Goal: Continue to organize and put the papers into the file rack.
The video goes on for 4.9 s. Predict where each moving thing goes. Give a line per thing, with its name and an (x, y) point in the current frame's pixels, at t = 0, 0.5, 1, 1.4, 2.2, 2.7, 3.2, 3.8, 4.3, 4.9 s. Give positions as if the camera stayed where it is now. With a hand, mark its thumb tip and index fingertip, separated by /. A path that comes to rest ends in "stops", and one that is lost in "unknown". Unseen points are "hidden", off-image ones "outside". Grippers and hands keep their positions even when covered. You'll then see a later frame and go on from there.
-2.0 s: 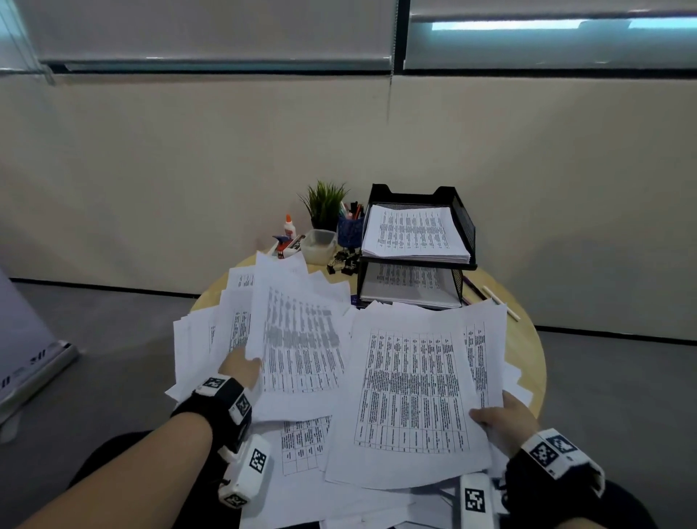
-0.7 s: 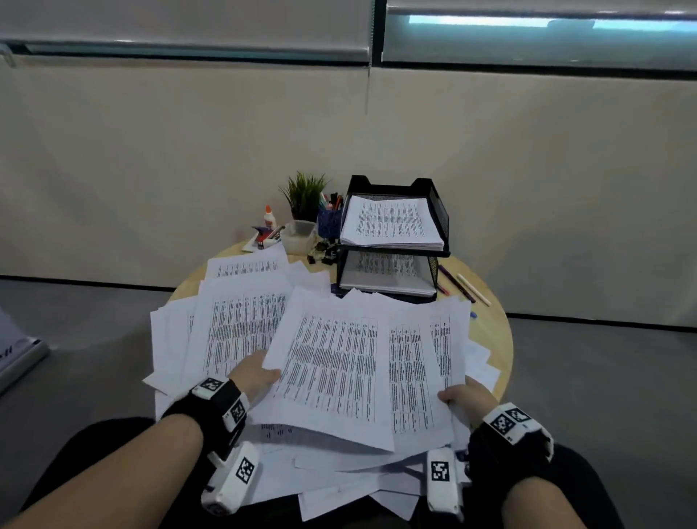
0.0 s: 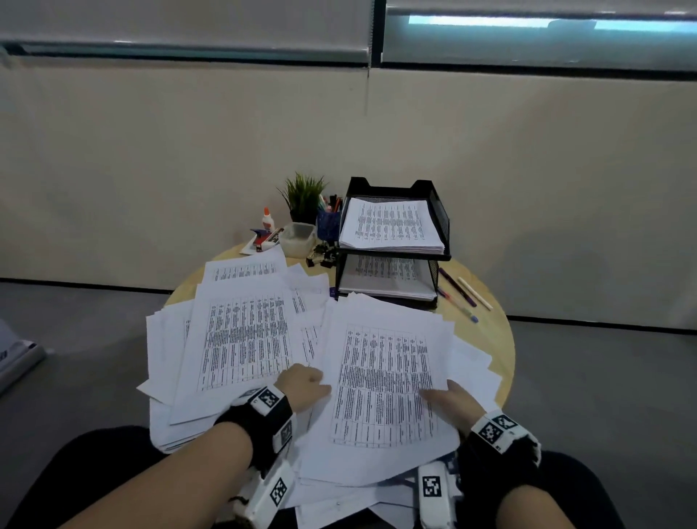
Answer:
stack of printed papers: (381, 387) (393, 377) (388, 381) (376, 391) (371, 375) (347, 350) (350, 221) (346, 294) (351, 289) (354, 294)
left hand: (332, 386)/(321, 388) (300, 391)/(292, 374) (276, 375)/(282, 357) (340, 380)/(337, 378) (317, 365)/(289, 345) (315, 332)/(304, 334) (301, 238)/(300, 235) (314, 264)/(300, 252) (319, 262)/(313, 253) (321, 294)/(315, 282)
right hand: (413, 393)/(423, 386) (435, 401)/(433, 383) (433, 406)/(429, 390) (407, 396)/(401, 390) (411, 408)/(400, 384) (392, 390)/(382, 354) (398, 259)/(397, 245) (387, 267)/(390, 261) (389, 245)/(390, 247) (381, 277)/(390, 267)

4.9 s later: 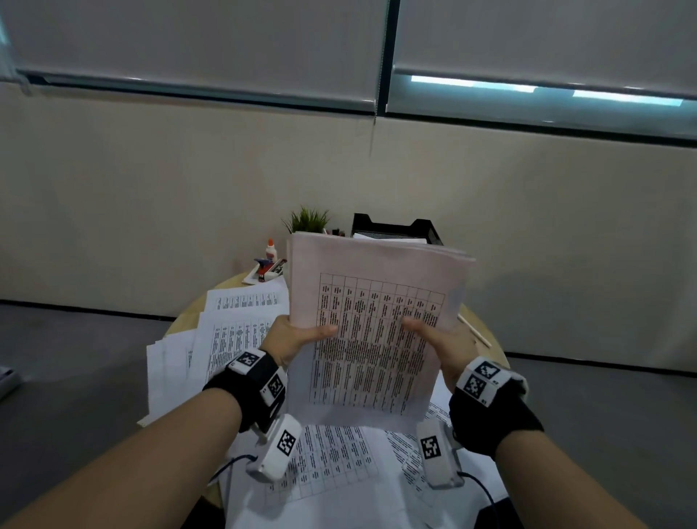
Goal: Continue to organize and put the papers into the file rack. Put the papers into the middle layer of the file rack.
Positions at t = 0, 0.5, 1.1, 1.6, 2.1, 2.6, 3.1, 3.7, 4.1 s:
stack of printed papers: (372, 333) (370, 331) (370, 324) (365, 391) (389, 361) (393, 320) (392, 315) stops
left hand: (344, 333)/(331, 319) (345, 362)/(320, 354) (345, 379)/(318, 378) (331, 427)/(323, 410) (335, 416)/(346, 388) (354, 340)/(357, 327) (350, 316)/(350, 310) (357, 337)/(344, 323) (344, 409)/(341, 386)
right hand: (399, 317)/(404, 306) (383, 363)/(393, 356) (387, 387)/(392, 385) (391, 442)/(397, 435) (409, 400)/(419, 395) (434, 352)/(426, 339) (425, 332)/(427, 328) (423, 358)/(430, 360) (403, 423)/(405, 415)

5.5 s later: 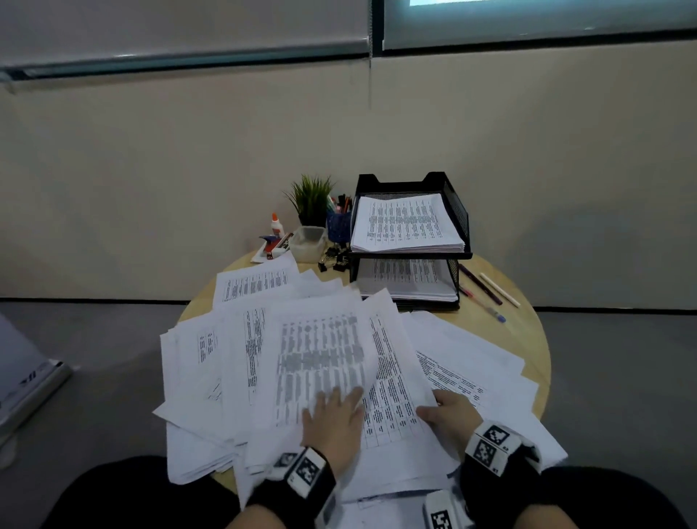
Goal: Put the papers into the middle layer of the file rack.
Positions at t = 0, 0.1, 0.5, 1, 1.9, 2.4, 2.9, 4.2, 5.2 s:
second stack of printed papers: (376, 387) (350, 387) (362, 390) (377, 385) (406, 386) (401, 386) (406, 395) (336, 390) (331, 389)
printed sheet: (251, 351) (251, 351) (251, 351) (251, 351) (243, 334) (215, 286) (286, 394) hidden hidden
printed table sheets: (418, 374) (418, 374) (418, 374) (418, 374) (418, 374) (418, 374) (418, 374) (418, 374) (440, 396)
left hand: (361, 402)/(358, 381) (392, 413)/(381, 396) (421, 455)/(399, 420) (272, 393)/(249, 382) (252, 360)/(249, 369) (223, 324)/(225, 320) (294, 395)/(282, 379) (291, 402)/(287, 393) (285, 402)/(282, 391)
right hand: (415, 419)/(417, 420) (414, 414)/(418, 421) (403, 426)/(405, 413) (425, 415)/(423, 397) (457, 426)/(459, 412) (449, 430)/(446, 418) (438, 440)/(436, 421) (422, 416)/(424, 400) (448, 380)/(489, 354)

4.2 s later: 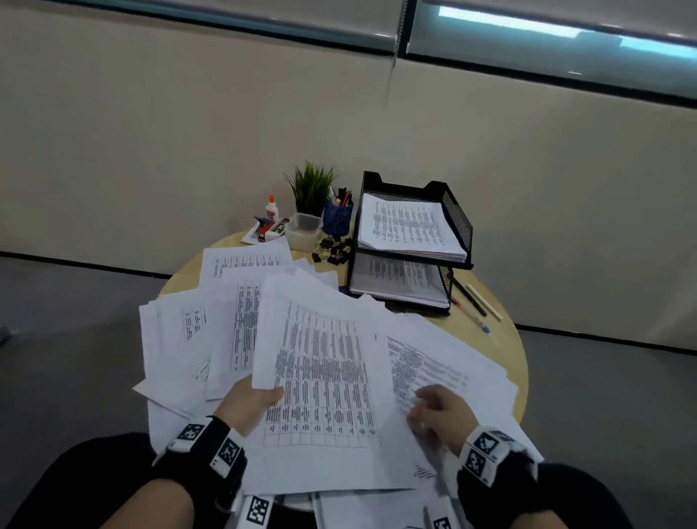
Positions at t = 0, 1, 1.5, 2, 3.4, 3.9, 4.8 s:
second stack of printed papers: (325, 382) (318, 380) (315, 374) (312, 373) (310, 381) (319, 387) (334, 359)
printed table sheets: (423, 376) (426, 396) (430, 386) (479, 319) (363, 354) (390, 376) (346, 347)
left hand: (285, 390)/(280, 380) (277, 390)/(271, 378) (273, 389)/(264, 377) (267, 387)/(262, 382) (274, 380)/(271, 371) (263, 364)/(256, 377) (272, 369)/(273, 361)
right hand: (413, 414)/(416, 399) (438, 382)/(474, 361) (493, 361)/(492, 350) (576, 285)/(573, 279) (434, 391)/(432, 381) (469, 385)/(466, 376) (400, 375)/(417, 358)

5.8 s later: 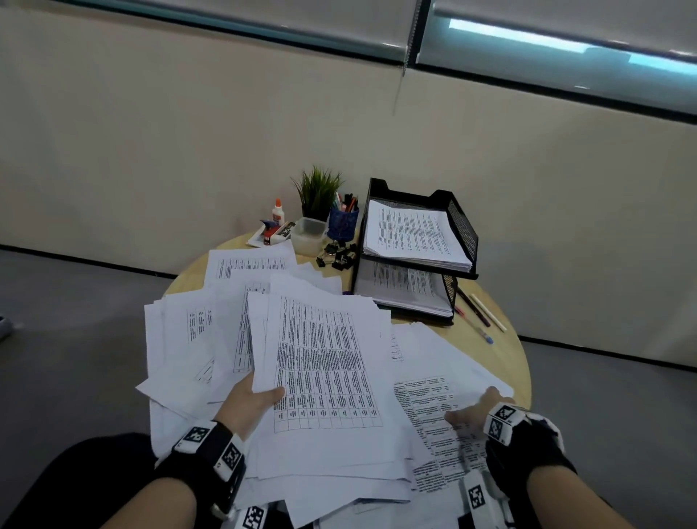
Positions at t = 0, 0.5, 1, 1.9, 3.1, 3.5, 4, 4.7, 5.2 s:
second stack of printed papers: (329, 380) (338, 378) (330, 382) (329, 381) (329, 388) (329, 388) (324, 396) (330, 393) (335, 388)
printed sheet: hidden hidden hidden (458, 390) (512, 315) (520, 296) (412, 357) (361, 377) (355, 377)
right hand: (440, 417)/(484, 408) (421, 383)/(425, 387) (444, 416)/(490, 400) (519, 364)/(510, 359) (558, 326)/(565, 313) (574, 309)/(571, 283) (474, 406)/(482, 407) (444, 407)/(468, 392) (402, 403)/(437, 375)

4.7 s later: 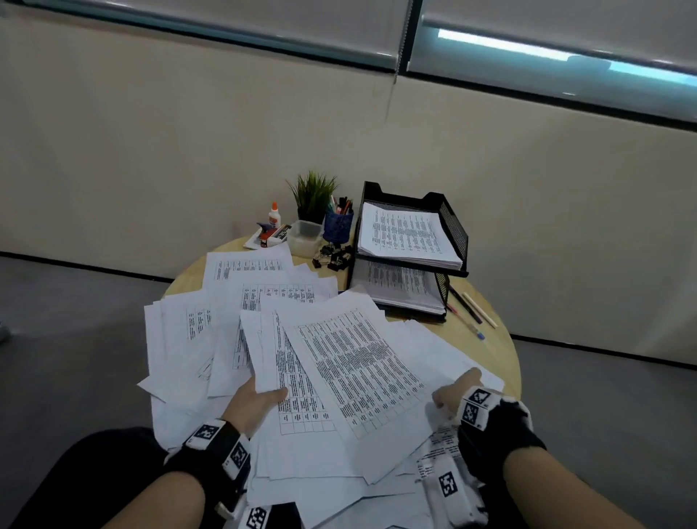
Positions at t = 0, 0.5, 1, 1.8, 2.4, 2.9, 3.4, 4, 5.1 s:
second stack of printed papers: (327, 387) (332, 383) (326, 381) (377, 312) (383, 295) (389, 292) (384, 295) (389, 296) (390, 304)
left hand: (287, 392)/(281, 376) (288, 392)/(283, 377) (295, 390)/(289, 375) (337, 352)/(332, 319) (361, 275)/(344, 264) (367, 259)/(345, 251) (374, 278)/(354, 258) (353, 286)/(342, 283) (323, 169)/(323, 202)
right hand: (437, 399)/(460, 385) (397, 396)/(430, 370) (370, 422)/(382, 388) (413, 347)/(408, 327) (413, 301)/(421, 281) (428, 276)/(437, 266) (467, 240)/(468, 192) (413, 302)/(420, 285) (415, 290)/(423, 276)

